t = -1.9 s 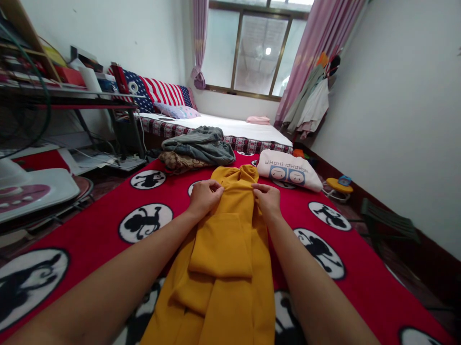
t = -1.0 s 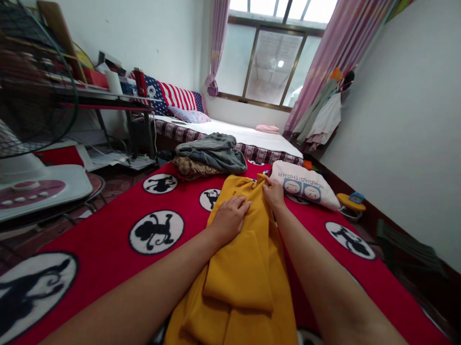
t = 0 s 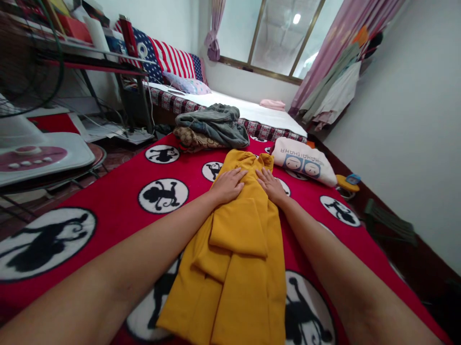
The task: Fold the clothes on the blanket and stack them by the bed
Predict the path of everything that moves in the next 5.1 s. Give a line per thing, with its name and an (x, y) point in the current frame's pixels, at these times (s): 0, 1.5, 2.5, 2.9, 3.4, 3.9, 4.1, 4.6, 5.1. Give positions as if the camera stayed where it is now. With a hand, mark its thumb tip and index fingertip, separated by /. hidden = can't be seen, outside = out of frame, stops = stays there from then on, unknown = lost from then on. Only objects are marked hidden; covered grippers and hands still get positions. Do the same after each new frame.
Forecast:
mustard yellow garment: (236, 240) (238, 240) (252, 168) (252, 178) (245, 203) (246, 204) (242, 205) (241, 202) (279, 156)
left hand: (243, 184)/(246, 172) (197, 226)/(220, 220) (242, 168)/(231, 159) (241, 178)/(237, 169) (236, 177)/(235, 167) (239, 185)/(239, 173) (243, 185)/(244, 175) (230, 174)/(220, 159) (242, 156)/(258, 129)
right hand: (257, 180)/(256, 171) (280, 262)/(256, 251) (259, 176)/(272, 166) (263, 187)/(266, 192) (275, 188)/(279, 178) (265, 169)/(264, 160) (250, 182)/(250, 172) (263, 181)/(277, 172) (305, 171)/(314, 153)

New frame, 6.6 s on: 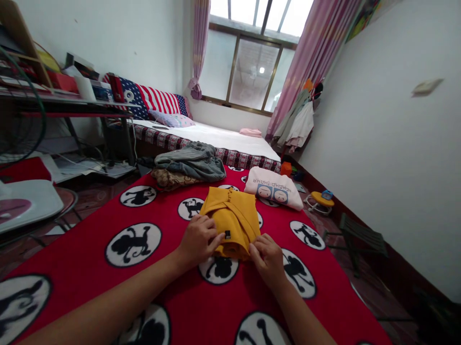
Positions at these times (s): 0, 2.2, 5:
mustard yellow garment: (230, 218) (276, 179) (277, 183)
blue denim jacket: (192, 162) (192, 162) (228, 222)
left hand: (225, 233)/(217, 240) (260, 262)/(263, 248) unknown
right hand: (252, 242)/(253, 258) (269, 176)/(275, 171) (274, 216)/(267, 216)

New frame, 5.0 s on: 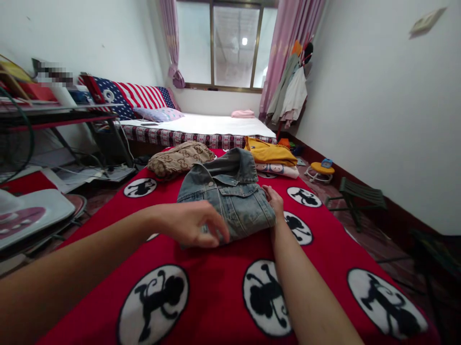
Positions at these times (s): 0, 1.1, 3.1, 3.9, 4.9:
blue denim jacket: (227, 196) (226, 201) (229, 220) (224, 226) (204, 232)
right hand: (269, 184)/(264, 186) (263, 188)/(263, 188) (252, 203)/(264, 178) (295, 192)/(300, 184) (267, 162)/(268, 163)

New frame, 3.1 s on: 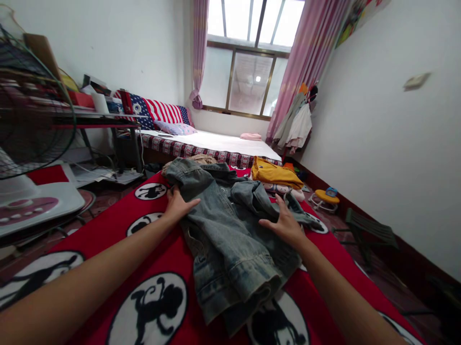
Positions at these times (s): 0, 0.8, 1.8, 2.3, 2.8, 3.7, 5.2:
blue denim jacket: (234, 235) (230, 239) (209, 242) (217, 242) (217, 226) (214, 236) (214, 236)
left hand: (199, 200)/(180, 184) (190, 179)/(189, 176) (174, 184)/(167, 184) (206, 194)/(203, 184) (186, 153)/(191, 145) (207, 194)/(208, 189) (207, 194)/(208, 189)
right hand: (258, 219)/(271, 196) (303, 213)/(308, 206) (276, 181)/(277, 182) unknown

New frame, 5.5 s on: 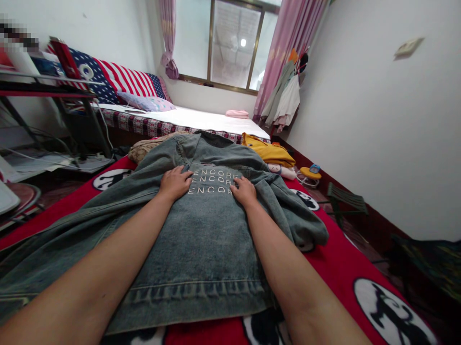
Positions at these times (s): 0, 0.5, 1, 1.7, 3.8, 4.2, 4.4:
blue denim jacket: (203, 223) (203, 223) (203, 223) (203, 223) (180, 221) (184, 221) (186, 221)
right hand: (231, 186)/(233, 180) (231, 186)/(233, 180) (231, 186)/(233, 180) (231, 187)/(233, 181) (232, 186)/(233, 181) (235, 203)/(233, 193) (279, 219)/(257, 215)

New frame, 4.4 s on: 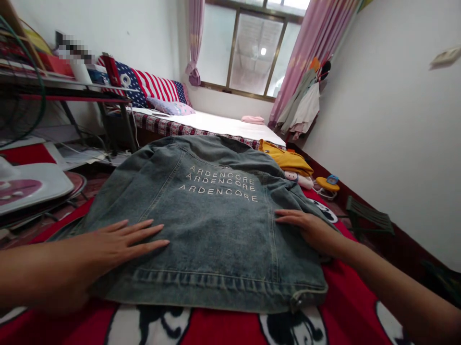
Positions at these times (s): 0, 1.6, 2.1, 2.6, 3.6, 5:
blue denim jacket: (207, 218) (224, 245) (219, 242) (216, 246) (217, 236) (217, 239)
left hand: (120, 273)/(167, 243) (237, 200)/(235, 191) (235, 200)/(232, 187) (235, 201)/(232, 188) (182, 148)/(185, 147) (195, 187)/(192, 183)
right hand: (296, 227)/(273, 220) (322, 196)/(321, 199) (263, 205)/(264, 192) (319, 168)/(315, 162) (245, 191)/(247, 187) (246, 191)/(247, 187)

